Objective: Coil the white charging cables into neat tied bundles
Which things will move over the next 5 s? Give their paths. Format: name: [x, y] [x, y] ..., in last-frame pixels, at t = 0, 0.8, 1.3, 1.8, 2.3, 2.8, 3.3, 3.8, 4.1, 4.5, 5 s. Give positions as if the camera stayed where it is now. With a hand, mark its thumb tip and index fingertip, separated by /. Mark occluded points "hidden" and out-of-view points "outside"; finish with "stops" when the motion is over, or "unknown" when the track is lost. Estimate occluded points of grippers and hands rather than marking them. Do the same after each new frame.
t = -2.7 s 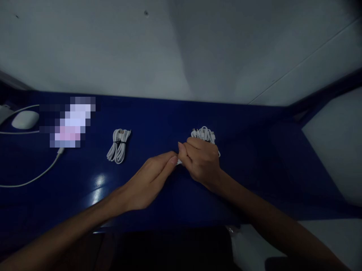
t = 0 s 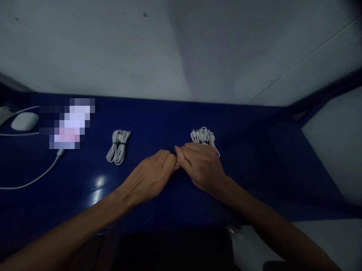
coiled white charging cable: [177, 163] [155, 131] [160, 134] [167, 141] [167, 143] [165, 142] [170, 147] [171, 150] [172, 149] [171, 147] [167, 147]
black twist tie: hidden hidden hidden [167, 142] [165, 144] [162, 143] [167, 148] [168, 151] [169, 151] [168, 150] [166, 150]
left hand: [179, 166]/[173, 172] [156, 135]/[154, 151] [160, 138]/[156, 154] [168, 143]/[160, 159] [169, 141]/[152, 159] [165, 138]/[149, 158] [168, 144]/[157, 164] [169, 149]/[156, 166] [169, 146]/[157, 166] [166, 145]/[167, 165] [162, 146]/[167, 168]
right hand: [177, 148]/[183, 166] [174, 150]/[177, 149] [183, 143]/[181, 147] [176, 152]/[176, 155] [174, 155]/[174, 158] [167, 155]/[167, 150] [163, 161]/[164, 145] [166, 160]/[169, 155] [167, 161]/[169, 157] [169, 157]/[167, 157] [171, 152]/[172, 160]

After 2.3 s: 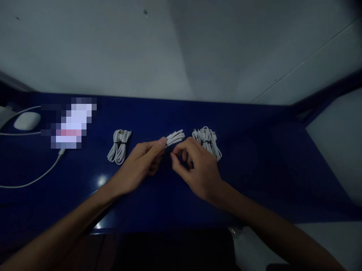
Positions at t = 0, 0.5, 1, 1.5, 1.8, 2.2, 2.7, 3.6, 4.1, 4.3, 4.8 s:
coiled white charging cable: [168, 142] [166, 141] [171, 147] [172, 149] [173, 149] [172, 147] [169, 146] [172, 147] [172, 153] [177, 147] [168, 155]
black twist tie: [166, 143] [163, 143] [168, 147] [169, 150] [170, 150] [169, 150] [167, 149] [172, 148] [171, 149] stops
left hand: [170, 141]/[153, 158] [166, 138]/[150, 157] [169, 144]/[158, 164] [170, 148]/[157, 166] [170, 146]/[158, 166] [167, 145]/[168, 165] [163, 145]/[168, 168] [164, 146]/[177, 132] [171, 157]/[184, 145] [173, 155]/[177, 148] [170, 146]/[171, 136]
right hand: [175, 154]/[175, 157] [168, 155]/[168, 150] [165, 160]/[165, 145] [167, 159]/[170, 155] [168, 161]/[170, 157] [170, 156]/[168, 156] [172, 152]/[173, 159] [176, 149]/[179, 157] [175, 149]/[178, 155] [177, 148]/[177, 156] [179, 152]/[170, 161]

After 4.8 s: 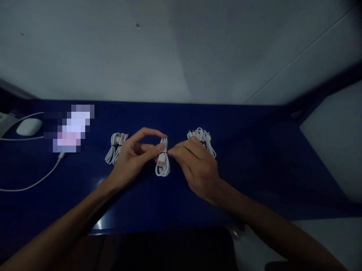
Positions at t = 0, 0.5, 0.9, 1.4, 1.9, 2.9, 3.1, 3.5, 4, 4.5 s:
coiled white charging cable: [163, 156] [167, 147] [166, 152] [163, 142] [165, 145] [165, 145] [165, 148] [163, 141] [166, 142] [166, 141]
black twist tie: [164, 152] [166, 151] [168, 151] [169, 144] [172, 147] [170, 150] [170, 150] [170, 146] [170, 149] [168, 149]
left hand: [165, 147]/[166, 138] [167, 155]/[169, 149] [167, 149]/[170, 153] [165, 148]/[166, 144] [168, 151]/[168, 144] [169, 153]/[166, 151] [169, 152]/[166, 151] [167, 150]/[164, 145] stops
right hand: [173, 153]/[165, 161] [175, 149]/[171, 156] [173, 153]/[167, 157] [178, 145]/[173, 147] [173, 148]/[173, 157] [176, 151]/[169, 154] [176, 152]/[167, 154] [177, 149]/[173, 152] [171, 148]/[169, 156] [170, 152]/[169, 154]

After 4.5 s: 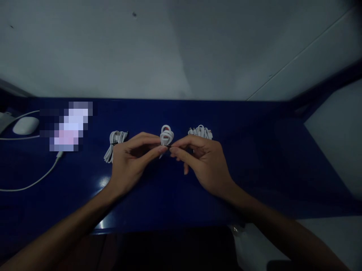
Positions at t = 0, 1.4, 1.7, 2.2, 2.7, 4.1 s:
coiled white charging cable: [166, 139] [171, 151] [171, 153] [171, 152] [168, 149] [175, 143]
black twist tie: [169, 148] [168, 155] [169, 156] [169, 153] [167, 150] hidden
left hand: [166, 150]/[166, 143] [166, 151]/[177, 169] [167, 153]/[179, 170] [167, 150]/[177, 170] [167, 147]/[173, 166] [172, 152]/[178, 152]
right hand: [170, 150]/[169, 152] [167, 156]/[181, 144] [167, 157]/[169, 154] [167, 154]/[173, 157] [169, 152]/[169, 154] [169, 144]/[170, 144]

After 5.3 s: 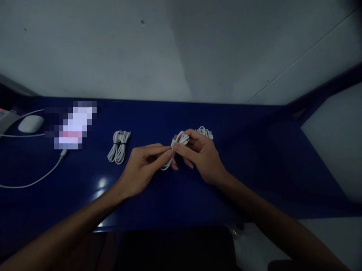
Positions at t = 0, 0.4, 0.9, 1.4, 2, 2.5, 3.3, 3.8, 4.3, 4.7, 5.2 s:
coiled white charging cable: [175, 148] [175, 148] [179, 149] [175, 150] [176, 147] [176, 147] [184, 140] [180, 145] stops
black twist tie: hidden [174, 151] [175, 151] [175, 150] [175, 148] [176, 148] [183, 140] [179, 148] [179, 149] [179, 150] [179, 146]
left hand: [175, 153]/[180, 163] [174, 148]/[180, 163] [180, 160]/[182, 153] [175, 151]/[186, 155] [180, 158]/[191, 160] [179, 161]/[185, 164] [179, 162]/[184, 152] [179, 158]/[185, 160] [181, 159]/[187, 157] [183, 165]/[189, 156] [178, 156]/[189, 152]
right hand: [171, 147]/[175, 146] [173, 145]/[166, 142] [170, 151]/[179, 153] [173, 145]/[174, 145] [174, 142]/[169, 143] [176, 139]/[168, 142] [184, 132]/[176, 134] [176, 140]/[175, 143] [183, 132]/[174, 141] [181, 134]/[178, 142] [189, 127]/[182, 140]

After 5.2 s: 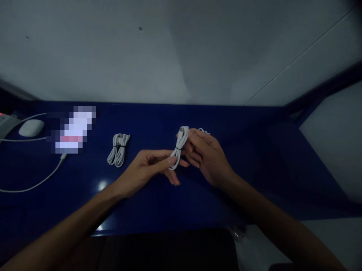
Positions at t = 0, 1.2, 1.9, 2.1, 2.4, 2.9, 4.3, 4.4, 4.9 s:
coiled white charging cable: [179, 148] [182, 142] [181, 144] [181, 144] [181, 145] [182, 145] [179, 149] [180, 150] [173, 157]
left hand: [178, 158]/[189, 154] [167, 152]/[169, 151] [169, 154]/[169, 152] [170, 154]/[169, 154] [169, 147]/[179, 153] [172, 153]/[182, 154] [176, 156]/[180, 155] [175, 157]/[181, 157] [176, 157]/[180, 163]
right hand: [188, 130]/[181, 143] [184, 134]/[181, 138] [181, 137]/[178, 141] [181, 137]/[178, 143] [181, 137]/[179, 144] [182, 137]/[180, 142] [189, 134]/[178, 145] [189, 135]/[176, 144] [179, 146]/[170, 134]

